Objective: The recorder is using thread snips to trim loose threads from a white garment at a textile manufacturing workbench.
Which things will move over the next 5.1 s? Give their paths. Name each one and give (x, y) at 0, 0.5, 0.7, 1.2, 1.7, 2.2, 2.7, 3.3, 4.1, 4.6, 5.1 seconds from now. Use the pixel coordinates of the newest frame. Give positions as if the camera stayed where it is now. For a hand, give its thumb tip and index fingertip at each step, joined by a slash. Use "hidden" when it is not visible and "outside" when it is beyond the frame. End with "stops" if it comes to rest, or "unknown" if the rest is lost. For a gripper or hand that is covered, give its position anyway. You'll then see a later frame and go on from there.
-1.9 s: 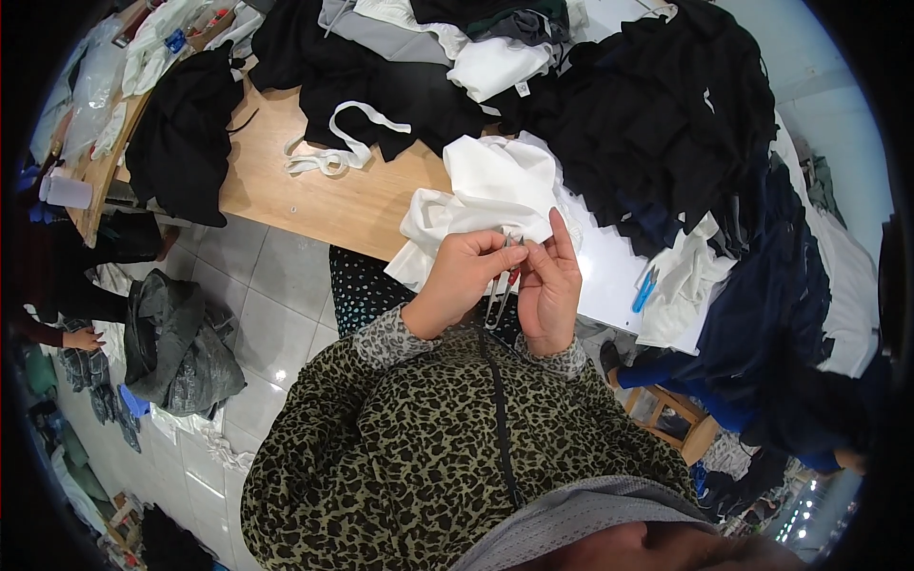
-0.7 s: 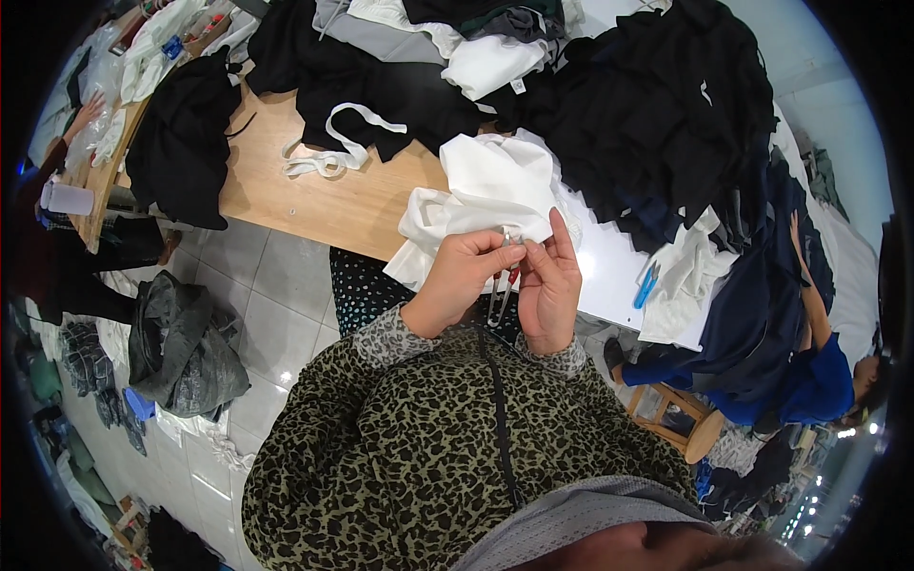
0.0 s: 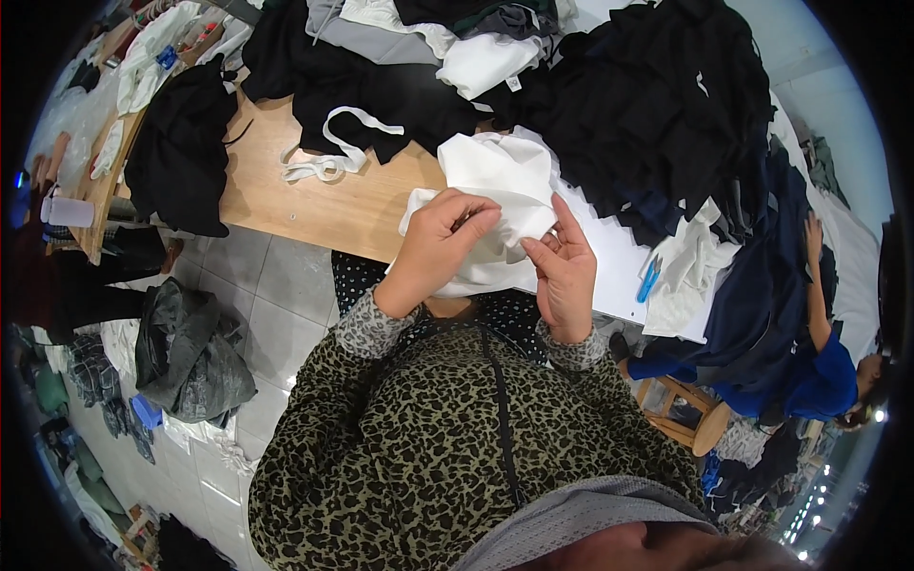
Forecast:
white garment: (493, 197) (498, 194) (502, 203) (503, 208) (505, 209) (504, 195) (487, 192) (475, 190) (478, 191) stops
metal thread snips: (463, 218) hidden hidden hidden hidden hidden (441, 216) (483, 256) (486, 264) (488, 263) (472, 232)
left hand: (495, 220)/(495, 205) (522, 260)/(527, 246) (512, 289)/(527, 284) (507, 300)/(526, 297) (498, 310)/(529, 305) (504, 217)/(502, 198) (467, 209)/(458, 181) (502, 228)/(505, 234) (499, 225)/(507, 234) (500, 224)/(508, 230) (477, 210)/(488, 211)
right hand: (531, 238)/(558, 196) (551, 246)/(552, 224) (550, 256)/(552, 246) (551, 269)/(562, 270) (551, 270)/(565, 276) (508, 264)/(503, 223) (522, 214)/(512, 193) (521, 215)/(518, 188) (521, 221)/(521, 193) unknown

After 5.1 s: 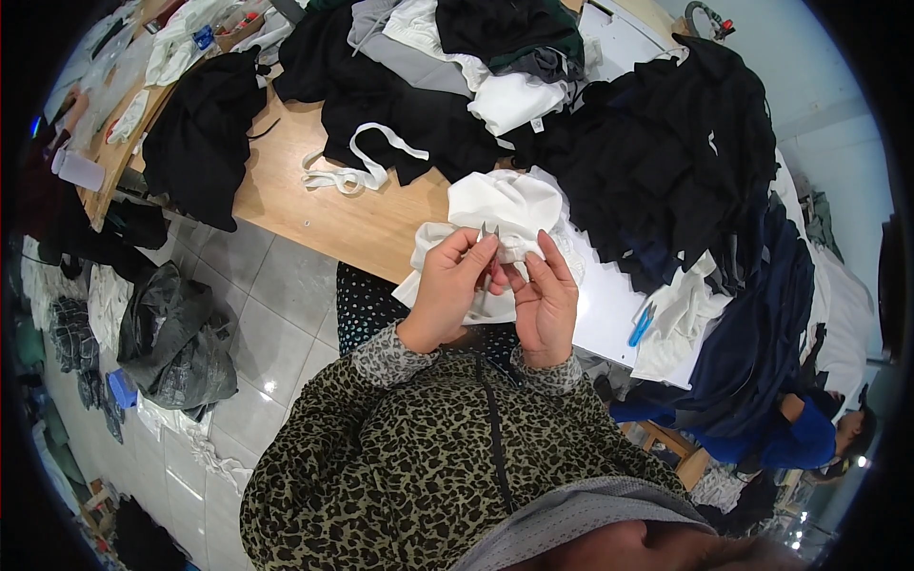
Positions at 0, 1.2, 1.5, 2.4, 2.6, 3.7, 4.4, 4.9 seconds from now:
metal thread snips: (486, 263) hidden hidden hidden hidden (484, 239) hidden hidden
left hand: (494, 243)/(503, 245) (520, 271)/(517, 269) (500, 290)/(500, 290) (522, 262)/(519, 257) (517, 260)/(514, 257) (519, 244)/(517, 239) (507, 251)/(503, 251) (519, 267)/(510, 265)
right hand: (533, 258)/(535, 231) (533, 262)/(531, 241) (572, 250)/(570, 240) (543, 259)/(544, 244) (543, 256)/(543, 241) (530, 279)/(543, 240) (542, 266)/(532, 258) (537, 277)/(530, 278)

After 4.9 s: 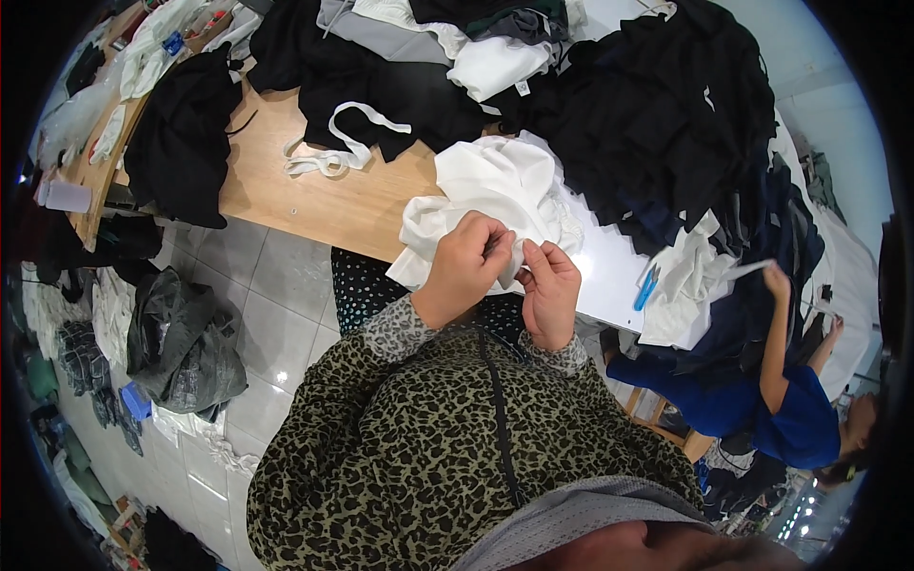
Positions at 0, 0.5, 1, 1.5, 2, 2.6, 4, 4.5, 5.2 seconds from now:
left hand: (513, 237)/(503, 235) (511, 239)/(512, 251) (498, 230)/(494, 237) (503, 239)/(496, 244) (502, 239)/(497, 246) (500, 236)/(498, 244) (461, 247)/(463, 249) (501, 237)/(496, 240) (498, 249)/(492, 245)
right hand: (533, 246)/(526, 248) (526, 247)/(520, 244) (521, 247)/(516, 253) (531, 244)/(527, 235) (520, 254)/(529, 224) (527, 249)/(546, 222) (546, 239)/(533, 221) (531, 247)/(523, 226) (531, 248)/(542, 213)

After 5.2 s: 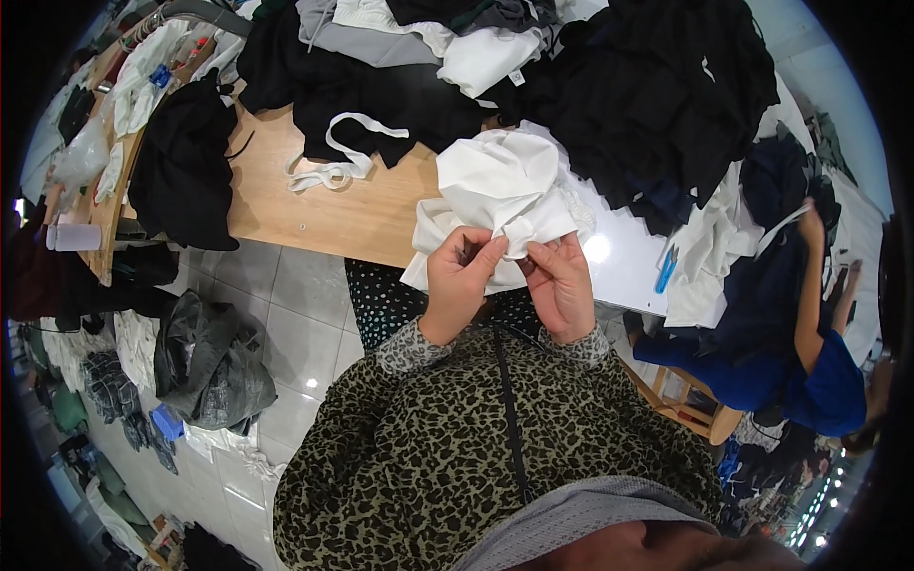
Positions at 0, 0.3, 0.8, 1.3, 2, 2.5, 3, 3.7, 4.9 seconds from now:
white garment: (500, 200) (501, 200) (500, 199) (498, 196) (497, 197) (500, 198) (499, 197) (497, 200) (521, 200)
metal thread snips: (470, 254) (461, 252) hidden hidden hidden hidden hidden hidden (443, 242)
left hand: (502, 246)/(496, 243) (495, 247)/(487, 236) (508, 235)/(505, 234) (513, 239)/(509, 233) (512, 232)/(508, 234) (504, 237)/(504, 240) (508, 238)/(506, 231) (490, 241)/(487, 237) (467, 243)/(446, 228)
right hand: (535, 243)/(545, 205) (534, 247)/(546, 205) (530, 253)/(539, 212) (529, 251)/(536, 213) (524, 254)/(532, 215) (531, 248)/(542, 212) (527, 255)/(541, 206) (518, 239)/(523, 219) (485, 224)/(483, 201)

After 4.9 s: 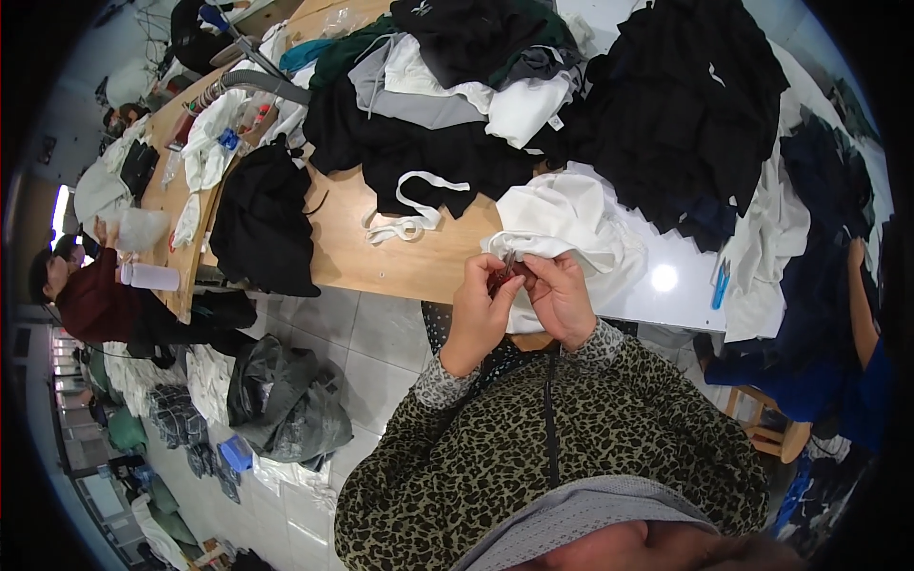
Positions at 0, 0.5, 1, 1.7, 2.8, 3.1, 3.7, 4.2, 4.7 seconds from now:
metal thread snips: (498, 277) (488, 278) (491, 265) hidden (501, 271) (512, 273) (521, 277) (520, 275) (505, 268)
left hand: (519, 277)/(500, 264) (515, 277)/(489, 248) (518, 258)/(516, 258) (519, 264)/(523, 270) (524, 263)/(522, 263) (530, 270)/(528, 258) (529, 291)/(519, 262) (529, 290)/(519, 265) (540, 265)/(524, 244)
right hand: (533, 258)/(530, 238) (539, 253)/(538, 232) (539, 266)/(561, 220) (546, 272)/(568, 225) (542, 277)/(537, 252) (543, 272)/(537, 263) (547, 263)/(544, 261) (549, 263)/(546, 261) (566, 267)/(572, 251)

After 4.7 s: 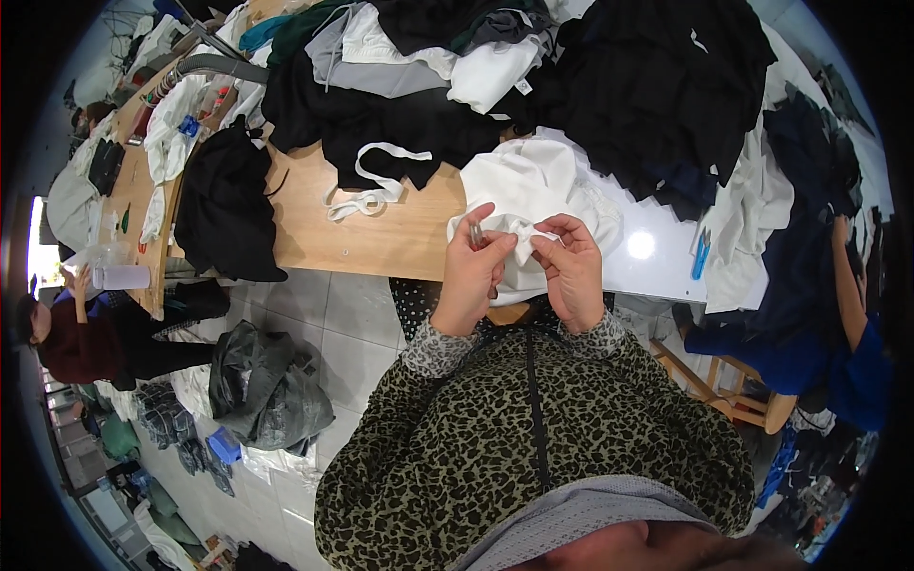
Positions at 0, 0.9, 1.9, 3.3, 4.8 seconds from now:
white garment: (531, 201) (529, 204) (526, 209) (519, 210) (515, 212)
metal thread snips: (477, 240) (479, 262) (469, 256) (490, 244) (493, 261)
left hand: (515, 235)/(497, 213) (506, 251)/(496, 241) (489, 264)/(497, 248) (520, 236)/(519, 240) (523, 258)/(520, 259)
right hand: (542, 236)/(549, 219) (548, 243)/(564, 214) (540, 257)/(550, 217) (551, 227)/(526, 221) (535, 261)/(531, 247)

